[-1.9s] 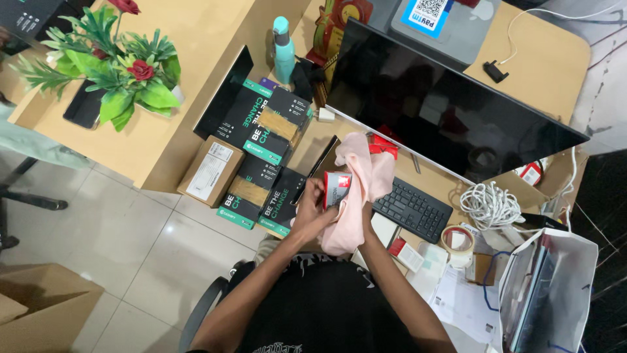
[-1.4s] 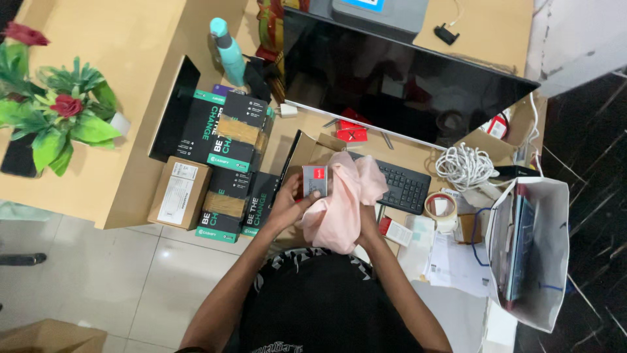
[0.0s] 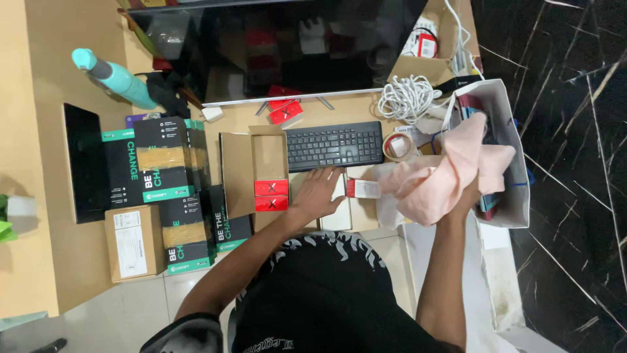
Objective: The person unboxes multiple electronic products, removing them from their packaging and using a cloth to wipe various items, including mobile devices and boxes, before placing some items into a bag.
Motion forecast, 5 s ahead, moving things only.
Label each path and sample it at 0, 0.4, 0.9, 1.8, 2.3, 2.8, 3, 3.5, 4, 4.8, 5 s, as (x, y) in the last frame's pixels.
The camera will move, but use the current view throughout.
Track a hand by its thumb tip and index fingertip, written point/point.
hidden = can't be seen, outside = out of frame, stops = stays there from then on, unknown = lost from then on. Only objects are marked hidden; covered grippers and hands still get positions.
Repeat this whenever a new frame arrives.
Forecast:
pink cloth: (446, 175) (428, 183) (349, 166) (301, 156) (313, 158) (301, 180) (305, 187) (369, 168) (360, 169) (344, 174) (348, 177)
small red product box: (363, 188) (363, 187) (329, 176) (302, 169) (284, 164) (270, 162) (275, 164) (270, 167) (278, 170) (243, 175) (243, 175)
left hand: (341, 196)/(339, 169) (357, 199)/(360, 176) (338, 191)/(328, 163) (278, 169)/(294, 162) (294, 169)/(298, 160) (281, 163)/(265, 142) (274, 162)/(259, 149) (270, 172)/(264, 153) (276, 171)/(281, 160) (289, 124)/(280, 107) (284, 117)/(281, 107)
right hand: (469, 158)/(460, 149) (451, 176)/(442, 167) (343, 179)/(342, 167) (294, 189)/(295, 167) (307, 171)/(305, 157) (303, 180)/(289, 176) (315, 172)/(301, 172) (392, 158)/(374, 152) (386, 157)/(369, 152) (343, 168)/(342, 164) (347, 170)/(347, 167)

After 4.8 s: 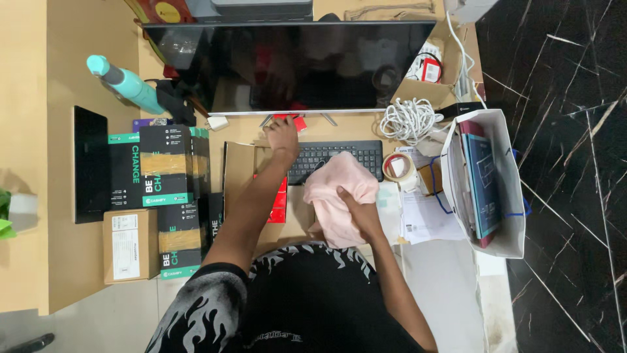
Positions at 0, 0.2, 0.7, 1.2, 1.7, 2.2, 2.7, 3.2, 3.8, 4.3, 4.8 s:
pink cloth: (340, 196) (344, 199) (326, 164) (266, 182) (281, 177) (287, 205) (306, 181) (281, 172) (290, 190) (284, 202) (295, 197)
small red product box: (295, 125) (297, 129) (297, 155) (276, 174) (254, 194) (263, 190) (269, 190) (268, 191) (267, 193) (259, 193) (266, 182)
left hand: (292, 140)/(284, 123) (287, 133)/(285, 123) (294, 169)/(287, 150) (252, 191)/(249, 179) (269, 200)/(261, 178) (255, 177)/(260, 166) (273, 190)/(270, 178) (256, 192)/(274, 177) (260, 178)/(265, 180) (248, 176)/(257, 179) (276, 185)/(255, 163)
right hand: (340, 190)/(340, 186) (344, 192)/(344, 189) (306, 177)/(317, 175) (250, 202)/(258, 181) (268, 193)/(273, 172) (292, 189)/(279, 181) (289, 173)/(303, 156) (260, 195)/(277, 162) (286, 176)/(280, 174) (263, 200)/(270, 185) (285, 180)/(287, 168)

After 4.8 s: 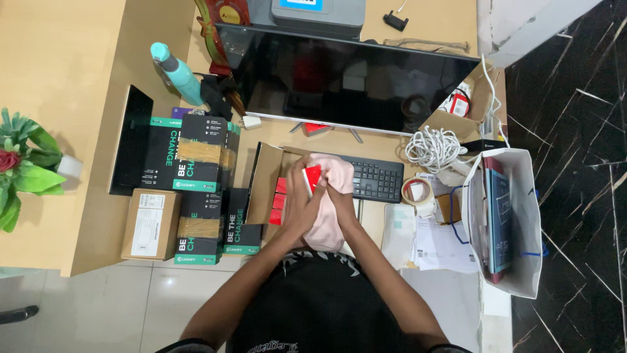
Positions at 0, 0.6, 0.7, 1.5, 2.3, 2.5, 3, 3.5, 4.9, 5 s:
pink cloth: (330, 199) (342, 184) (341, 185) (325, 219) (339, 215) (346, 205) (360, 207) (353, 210) stops
small red product box: (312, 178) (321, 186) (318, 188) (314, 180) (319, 179) (310, 177) (296, 165) (304, 174) (293, 180) (293, 180)
left hand: (321, 183)/(303, 159) (327, 191)/(321, 173) (327, 190)/(320, 171) (327, 186)/(313, 159) (330, 190)/(309, 165) (318, 185)/(305, 162) (292, 172)/(303, 151) (307, 183)/(309, 164) (318, 139)/(308, 130) (321, 140)/(310, 130)
right hand: (324, 180)/(325, 169) (328, 174)/(338, 164) (334, 170)/(345, 161) (327, 187)/(314, 185) (337, 193)/(328, 195) (362, 185)/(353, 186) (375, 187)/(372, 184) (367, 191)/(363, 190) (361, 188)/(356, 189) (362, 188)/(356, 187)

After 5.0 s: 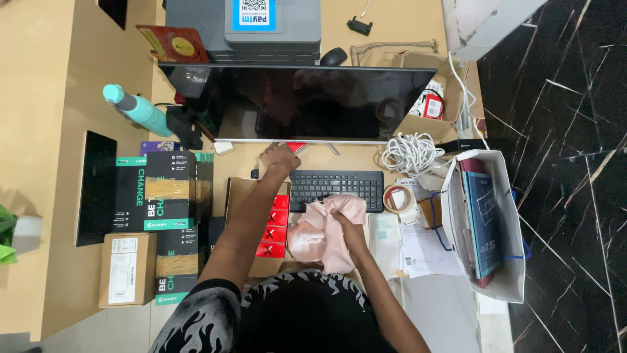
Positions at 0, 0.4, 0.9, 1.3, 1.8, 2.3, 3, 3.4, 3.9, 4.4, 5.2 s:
pink cloth: (326, 232) (328, 231) (328, 231) (359, 199) (292, 224) (295, 221) (297, 215) (313, 216) (296, 222) (296, 219) (305, 222)
small red product box: (295, 147) (296, 148) (314, 157) (320, 192) hidden hidden (276, 222) (288, 218) (278, 221) (270, 223) (275, 216)
left hand: (293, 161)/(282, 152) (300, 158)/(283, 146) (313, 171)/(302, 159) (313, 202)/(308, 182) (270, 222)/(280, 212) (273, 216)/(284, 213) (264, 216)/(280, 202) (279, 216)/(292, 204) (263, 202)/(280, 191) (260, 199)/(280, 197) (277, 214)/(288, 204)
right hand: (334, 211)/(330, 209) (338, 211)/(334, 209) (344, 205)/(340, 206) (341, 199)/(350, 188) (276, 244)/(280, 223) (281, 244)/(285, 227) (290, 232)/(295, 206) (294, 232)/(296, 217) (278, 260)/(291, 217) (281, 252)/(291, 217) (282, 254)/(289, 218)

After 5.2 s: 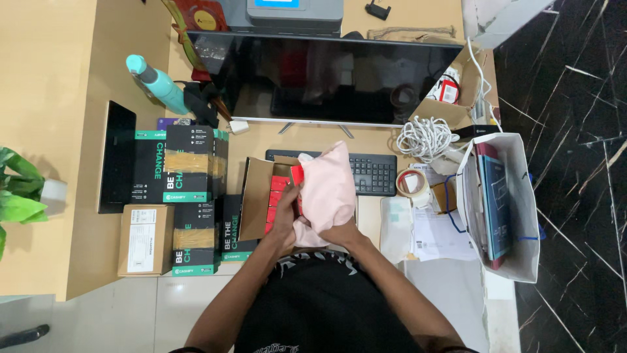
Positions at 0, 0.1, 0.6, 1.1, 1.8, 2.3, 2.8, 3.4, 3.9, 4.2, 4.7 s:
pink cloth: (327, 192) (329, 187) (337, 191) (325, 218) (327, 217) (325, 220) (322, 219) (326, 223) (375, 166) (357, 188) (379, 186)
grey cardboard carton with lid: (267, 198) (267, 198) (267, 198) (267, 198) (267, 198) (267, 198) (267, 198) (267, 198) (272, 200) (270, 200) (292, 187)
small red product box: (271, 214) (271, 214) (271, 214) (271, 214) (271, 214) (271, 214) (271, 214) (271, 214) (271, 214) (287, 226) (289, 213)
small red product box: (275, 198) (275, 198) (275, 198) (275, 198) (275, 198) (275, 198) (275, 198) (275, 198) (275, 198) (283, 213) (296, 207)
small red product box: (279, 183) (279, 183) (279, 183) (279, 183) (279, 183) (279, 183) (279, 183) (279, 183) (279, 183) (283, 197) (307, 196)
small red product box: (298, 184) (301, 185) (308, 192) (297, 188) (292, 176) (295, 177) (298, 177) (295, 175) (287, 171) (290, 176) (322, 177)
left hand: (301, 182)/(310, 174) (302, 182)/(307, 173) (306, 184)/(314, 173) (304, 194)/(297, 169) (288, 185)/(297, 166) (293, 186)/(298, 163) (293, 184)/(299, 161) (304, 196)/(297, 171) (297, 233)/(275, 201) (295, 237)/(284, 198) (291, 230)/(295, 191)
right hand: (304, 221)/(310, 189) (306, 217)/(313, 186) (308, 222)/(317, 189) (319, 208)/(314, 203) (336, 203)/(340, 190) (329, 214)/(333, 197) (323, 212)/(327, 193) (327, 216)/(333, 196) (364, 191)/(381, 166) (334, 191)/(345, 173) (332, 173)/(335, 168)

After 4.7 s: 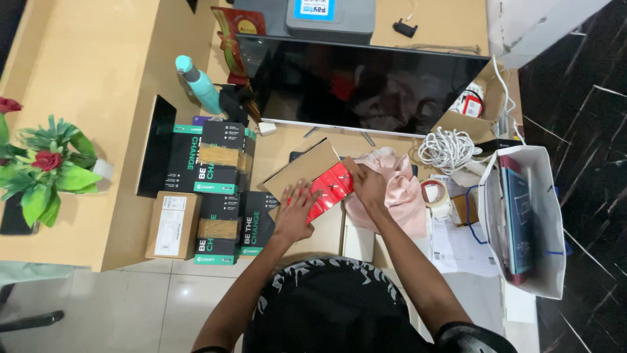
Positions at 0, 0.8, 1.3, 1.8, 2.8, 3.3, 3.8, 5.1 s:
pink cloth: (394, 191) (394, 191) (394, 191) (394, 191) (394, 191) (394, 191) (388, 186) (330, 202)
grey cardboard carton with lid: (312, 183) (320, 180) (332, 191) (337, 185) (337, 186) (333, 186) (325, 187) (312, 166)
small red product box: (332, 185) (344, 179) hidden hidden hidden hidden hidden hidden
left hand: (308, 225)/(315, 188) (296, 204)/(274, 186) (318, 227)/(317, 201) (324, 216)/(330, 197) (325, 216)/(331, 198) (324, 220)/(331, 197) (309, 225)/(297, 181) (308, 210)/(273, 175)
right hand: (351, 173)/(354, 168) (356, 185)/(363, 173) (361, 190)/(365, 176) (365, 194)/(370, 180) (364, 191)/(368, 182) (363, 191)/(369, 183) (376, 200)/(387, 179) (308, 189)/(305, 179)

